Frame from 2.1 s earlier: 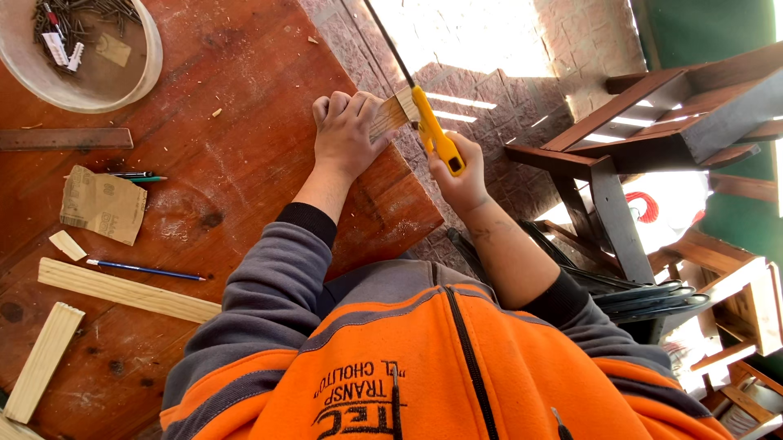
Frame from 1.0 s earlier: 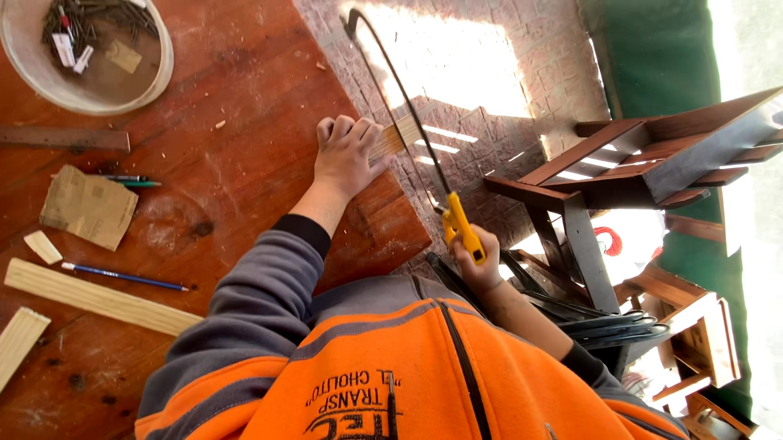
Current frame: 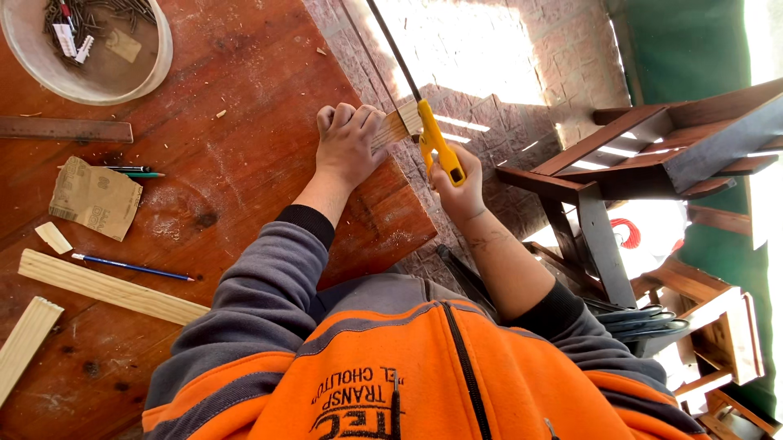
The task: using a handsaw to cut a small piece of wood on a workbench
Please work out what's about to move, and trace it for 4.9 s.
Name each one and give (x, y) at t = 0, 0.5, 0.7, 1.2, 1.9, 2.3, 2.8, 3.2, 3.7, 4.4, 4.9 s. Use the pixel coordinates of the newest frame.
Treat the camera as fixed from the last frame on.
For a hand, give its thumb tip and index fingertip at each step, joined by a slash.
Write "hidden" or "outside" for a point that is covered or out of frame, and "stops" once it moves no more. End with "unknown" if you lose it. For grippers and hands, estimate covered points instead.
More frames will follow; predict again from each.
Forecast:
hacksaw with yellow handle: (425, 110) (425, 120) (426, 132) (416, 119) (450, 192) (426, 137) (416, 125) (465, 233) (407, 100) (446, 155) (398, 58)
right hand: (435, 166)/(437, 174) (432, 174)/(441, 183) (433, 184)/(442, 191) (424, 179)/(434, 187) (459, 239)/(467, 245) (435, 190)/(443, 197) (423, 185)/(431, 185) (475, 270)/(482, 278) (416, 165)/(423, 169) (476, 220)/(478, 192) (410, 106)/(420, 93)

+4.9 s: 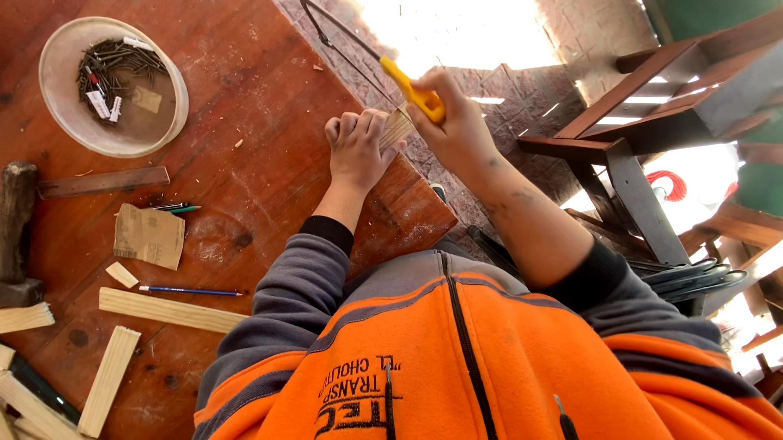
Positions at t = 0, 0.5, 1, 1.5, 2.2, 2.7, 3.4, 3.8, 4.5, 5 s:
hacksaw with yellow handle: (390, 67) (380, 70) (397, 78) (416, 117) (397, 104) (386, 97) (467, 178) (412, 114) (461, 177) (452, 148)
left hand: (404, 145)/(385, 119) (396, 160)/(383, 128) (396, 161)/(381, 142) (406, 160)/(384, 132) (404, 161)/(386, 130) (400, 161)/(385, 132) (405, 158)/(388, 128) stops
right hand: (410, 110)/(417, 97) (408, 126)/(411, 110) (427, 143)/(427, 134) (444, 181)/(445, 177) (428, 158)/(425, 157) (413, 157)/(414, 155) (491, 236)/(503, 243) (439, 174)/(440, 171) (472, 224)/(479, 231) (490, 209)/(494, 212)

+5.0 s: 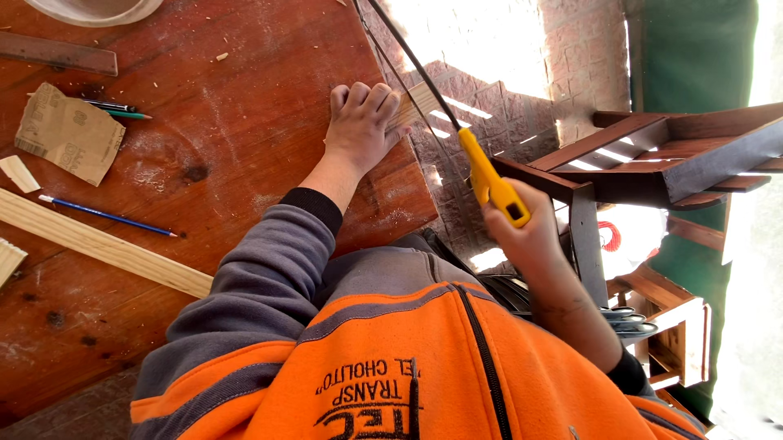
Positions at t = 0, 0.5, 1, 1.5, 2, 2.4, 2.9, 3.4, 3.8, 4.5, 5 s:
hacksaw with yellow handle: (467, 138) (448, 95) (407, 31) (421, 65) (440, 137) (445, 187) (449, 155) (442, 116) (447, 160) (444, 134) (464, 174)
right hand: (487, 211)/(491, 216) (470, 169)/(482, 140) (423, 87)/(425, 63) (429, 141)/(448, 110) (439, 193)/(448, 192) (448, 229)/(457, 235) (444, 204)/(448, 208) (435, 173)/(441, 180) (442, 201)/(443, 209) (438, 184)/(441, 194) (455, 223)/(458, 233)

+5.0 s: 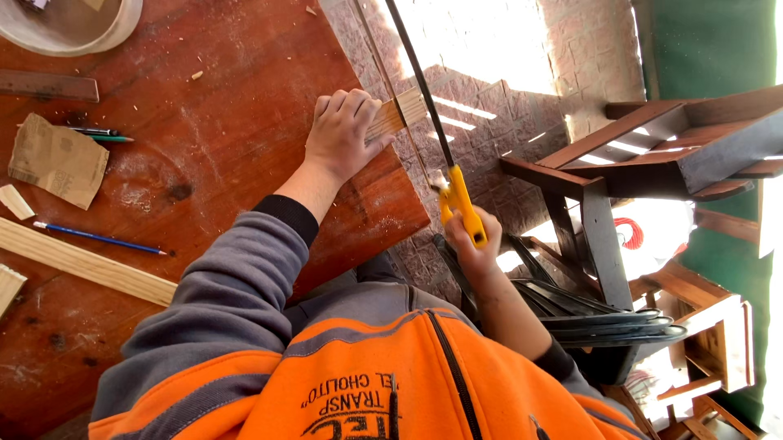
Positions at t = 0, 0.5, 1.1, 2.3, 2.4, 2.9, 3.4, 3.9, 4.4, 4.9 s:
hacksaw with yellow handle: (455, 176) (448, 192) (412, 136) (417, 124) (413, 105) (439, 166) (438, 142) (406, 105) (394, 60) (453, 161)
right hand: (449, 227)/(453, 238) (445, 232)/(451, 245) (420, 200)/(429, 199) (424, 181)/(433, 190) (421, 168)/(433, 184) (443, 234)/(466, 214) (464, 220)/(478, 191) (423, 179)/(433, 152) (403, 132)/(413, 102) (457, 215)/(460, 219)

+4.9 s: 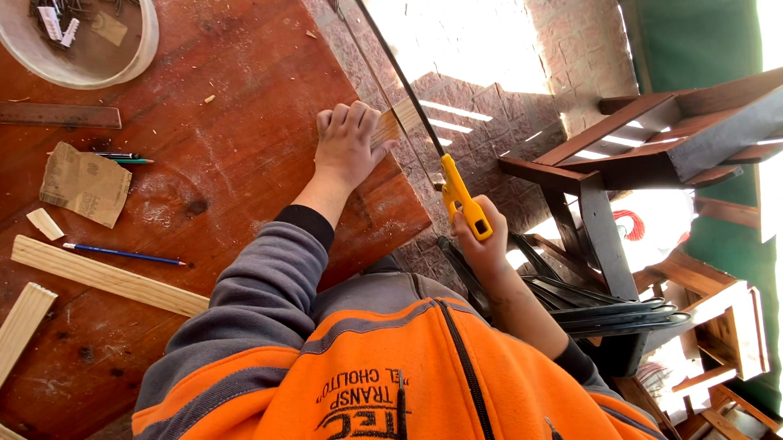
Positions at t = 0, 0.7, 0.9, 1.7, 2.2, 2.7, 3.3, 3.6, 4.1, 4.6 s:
hacksaw with yellow handle: (448, 164) (438, 141) (419, 119) (409, 115) (451, 179) (423, 136) (413, 132) (438, 186) (444, 198) (446, 181)
right hand: (455, 214)/(457, 218) (463, 212)/(471, 219) (439, 189)/(443, 196) (421, 171)/(429, 181) (451, 227)/(454, 239) (427, 186)/(430, 203) (421, 185)/(431, 199) (441, 227)/(451, 241) (447, 237)/(453, 251) (448, 224)/(458, 243)

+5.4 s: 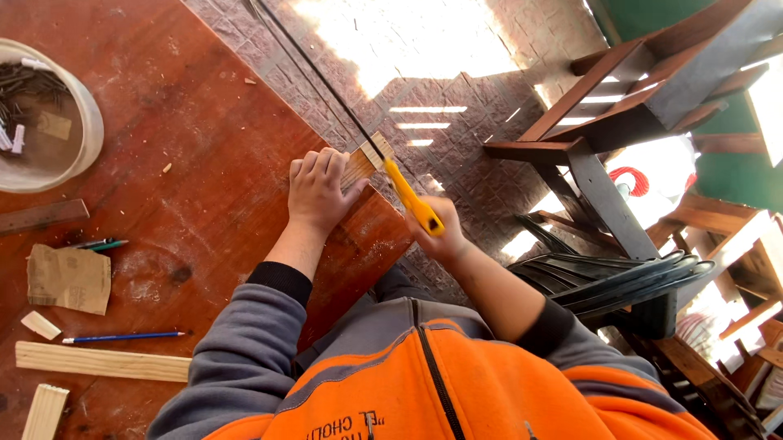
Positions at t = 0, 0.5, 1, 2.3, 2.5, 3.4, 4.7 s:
hacksaw with yellow handle: (391, 167) (387, 159) (418, 201) (407, 177) (407, 172) (345, 148) (380, 140)
right hand: (404, 216)/(417, 228) (402, 210)/(412, 223) (427, 243)/(440, 258) (444, 241)/(451, 220) (448, 242)/(453, 202) (375, 203)/(373, 172) (401, 198)/(407, 204)

